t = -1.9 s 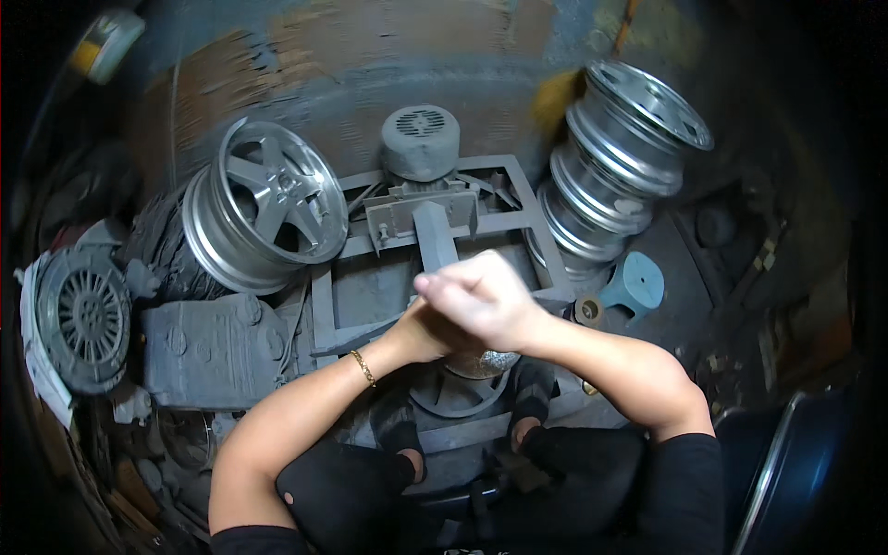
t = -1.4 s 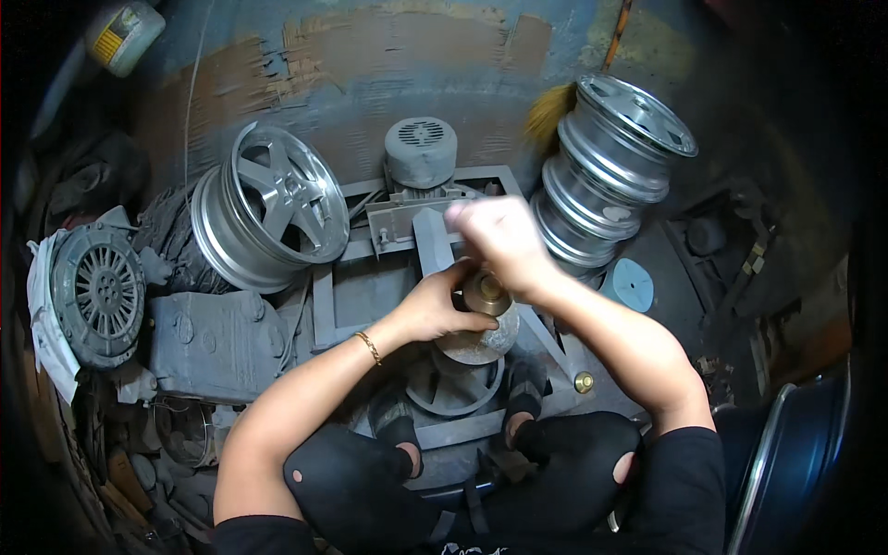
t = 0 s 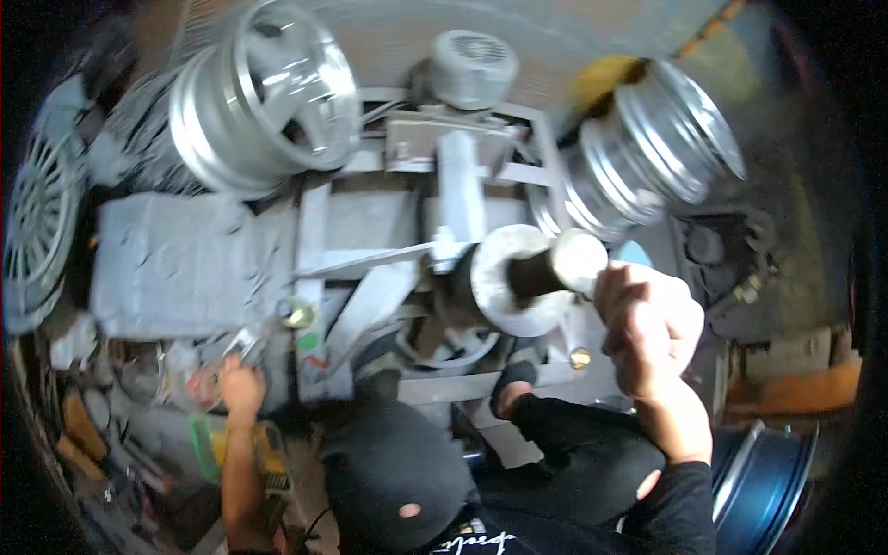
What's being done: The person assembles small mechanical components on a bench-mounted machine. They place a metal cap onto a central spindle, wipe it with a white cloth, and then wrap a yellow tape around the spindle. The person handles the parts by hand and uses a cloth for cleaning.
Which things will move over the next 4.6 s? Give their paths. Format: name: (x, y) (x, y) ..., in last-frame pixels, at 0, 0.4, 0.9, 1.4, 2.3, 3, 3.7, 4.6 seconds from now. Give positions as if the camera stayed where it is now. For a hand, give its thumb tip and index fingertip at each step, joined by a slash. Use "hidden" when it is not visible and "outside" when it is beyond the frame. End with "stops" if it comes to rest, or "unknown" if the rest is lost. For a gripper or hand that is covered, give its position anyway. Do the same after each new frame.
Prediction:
left hand: (257, 369)/(247, 367) (254, 370)/(244, 367) (260, 374)/(246, 368) (254, 370)/(242, 364) (250, 368)/(242, 372) (278, 381)/(276, 391) (265, 465)/(269, 469) outside
right hand: (624, 308)/(621, 336) (662, 262)/(659, 256) (629, 252)/(634, 228) (681, 252)/(662, 262) unknown

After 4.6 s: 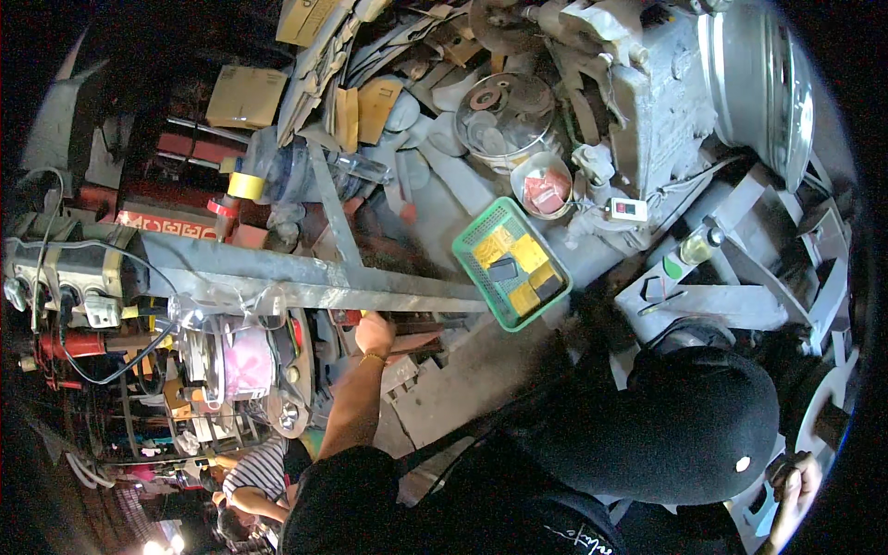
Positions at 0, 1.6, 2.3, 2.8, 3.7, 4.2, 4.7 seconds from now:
yellow tape roll: hidden hidden hidden hidden (300, 322) (303, 326) (340, 359)
left hand: (385, 321)/(376, 320) (349, 308)/(341, 299) (357, 318)/(326, 297) (349, 312)/(336, 291) (289, 315)/(286, 306) (326, 300)/(328, 299) (348, 346)/(351, 342)

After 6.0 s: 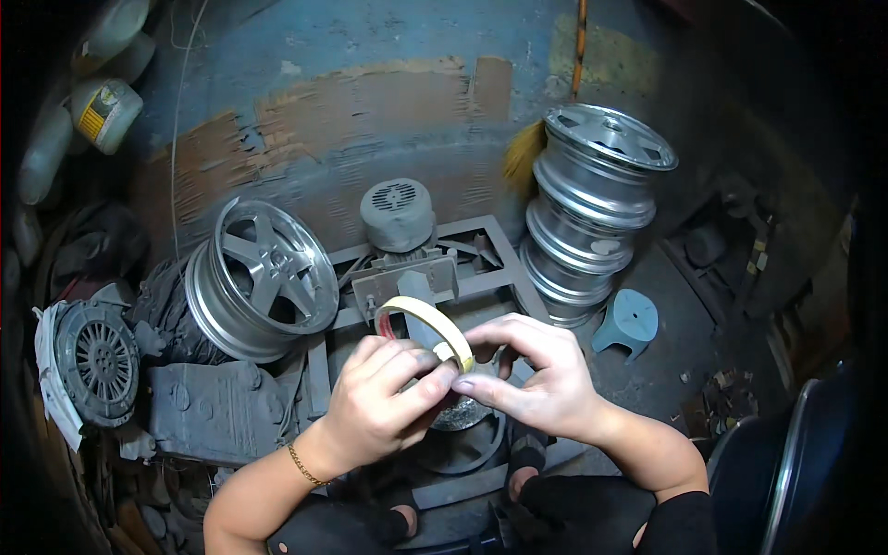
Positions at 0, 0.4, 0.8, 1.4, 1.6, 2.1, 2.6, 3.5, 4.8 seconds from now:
yellow tape roll: (423, 334) (433, 367) (421, 331) (408, 375) (391, 401) (393, 384) (390, 376) (397, 347) (399, 349)
threaded spindle with metal flange: (459, 405) (459, 405) (459, 405) (459, 405) (459, 405) (459, 405) (459, 405) (459, 405) (458, 380)
left hand: (448, 393)/(456, 368) (409, 393)/(413, 382) (441, 392)/(436, 371) (436, 412)/(410, 419) (415, 422)/(384, 435) (411, 400)/(383, 413) (403, 393)/(375, 405) (406, 362)/(381, 365) (415, 362)/(393, 354)
right hand: (467, 380)/(469, 344) (471, 384)/(465, 346) (483, 363)/(483, 333) (473, 392)/(484, 378) (471, 413)/(478, 399) (484, 384)/(490, 376) (480, 380)/(485, 372) (479, 373)/(488, 367) (503, 359)/(494, 350)

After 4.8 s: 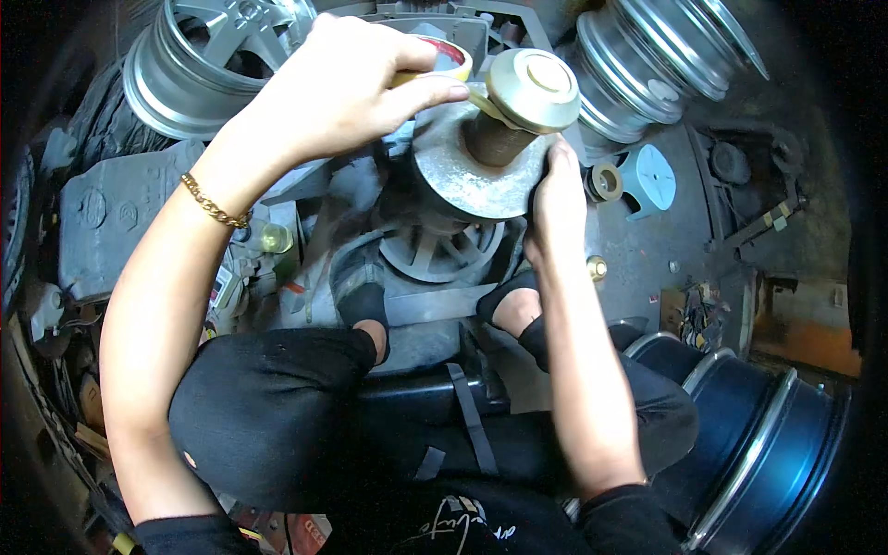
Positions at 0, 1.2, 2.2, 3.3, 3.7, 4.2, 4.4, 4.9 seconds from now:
yellow tape roll: (431, 62) (407, 84) (450, 77) (433, 62) (453, 53) (447, 52) (454, 51) (446, 46)
threaded spindle with metal flange: (483, 154) (496, 158) (506, 156) (500, 157) (494, 158) (502, 154) (501, 154) (508, 148)
left hand: (460, 87)/(415, 73) (425, 121)/(383, 129) (467, 102)/(429, 110) (456, 102)/(424, 100) (470, 98)/(439, 86) (460, 92)/(431, 84) (465, 93)/(433, 83) (457, 82)/(447, 69)
right hand: (559, 142)/(541, 129) (589, 177)/(560, 163) (589, 165)/(562, 158) (569, 157)/(546, 150) (540, 122)/(527, 112) (575, 163)/(555, 158) (556, 143)/(546, 138) (578, 111)/(584, 110)

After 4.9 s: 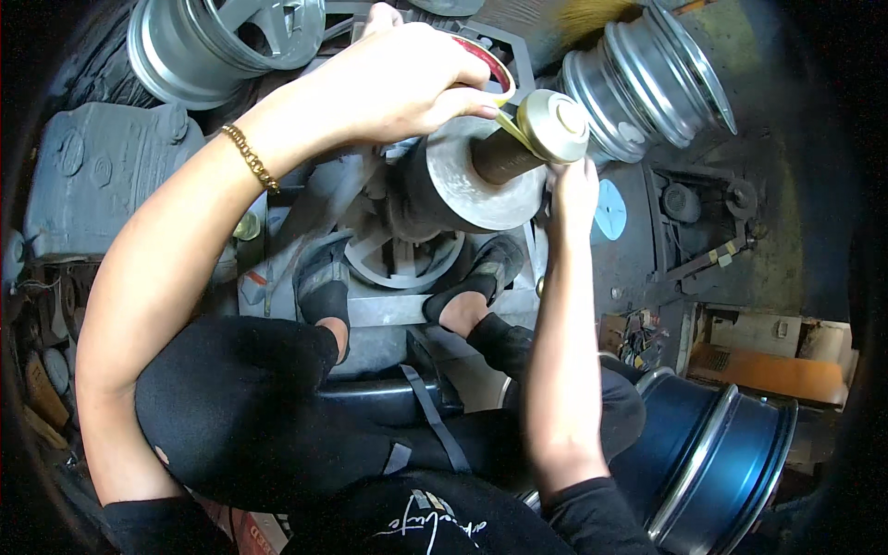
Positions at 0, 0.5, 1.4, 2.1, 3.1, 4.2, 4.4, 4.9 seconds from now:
yellow tape roll: (480, 69) (481, 69) (488, 71) (504, 80) (515, 81) (531, 85) (533, 87) (538, 90)
threaded spindle with metal flange: (488, 168) (488, 170) (492, 173) (490, 170) (497, 169) (499, 170) (505, 172) (507, 170)
left hand: (484, 104)/(471, 89) (489, 103)/(471, 88) (486, 104)/(464, 93) (501, 110)/(483, 99) (509, 118)/(494, 106) (517, 115)/(522, 94) (517, 114)/(522, 91) (524, 119)/(526, 96)
right hand: (559, 144)/(562, 143) (543, 167)/(532, 154) (545, 169)/(532, 160) (553, 185)/(532, 174) (553, 177)/(533, 170) (551, 171)/(537, 156) (541, 160)/(536, 149) (573, 180)/(551, 173)

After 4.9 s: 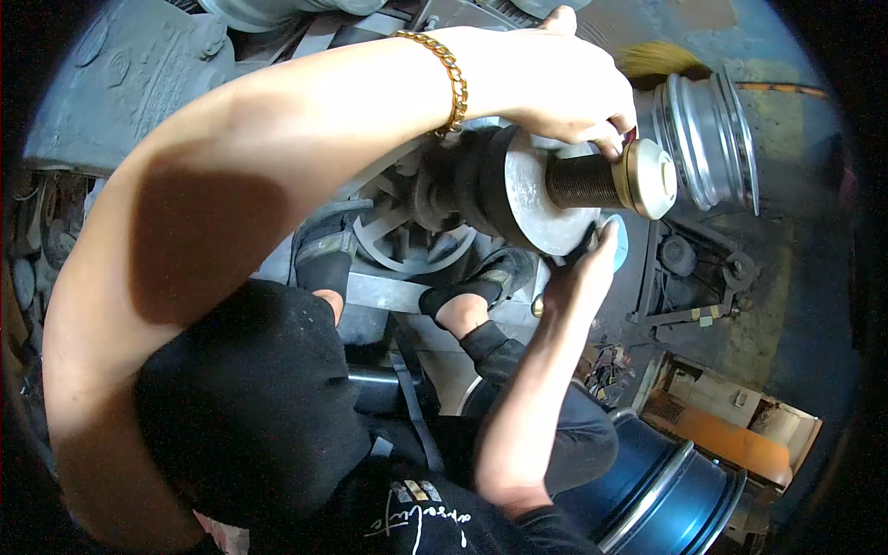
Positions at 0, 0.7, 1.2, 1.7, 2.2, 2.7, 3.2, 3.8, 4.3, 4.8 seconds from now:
yellow tape roll: (630, 130) (630, 117) (627, 117) (621, 97) (621, 98) (623, 104) (628, 132) (626, 115) stops
left hand: (610, 153)/(612, 129) (609, 149)/(609, 130) (582, 142)/(578, 135) (601, 143)/(609, 130) (602, 146)/(608, 132) (608, 151)/(612, 135) (608, 153)/(606, 138) (615, 141)/(600, 117) (612, 146)/(604, 117) (611, 153)/(598, 122)
right hand: (617, 219)/(593, 203) (593, 166)/(594, 157) (601, 206)/(580, 194) (583, 177)/(586, 167) (600, 213)/(581, 196) (583, 185)/(586, 171) (600, 202)/(578, 189) (589, 159)/(598, 140) (592, 196)/(585, 186) (603, 169)/(603, 158)

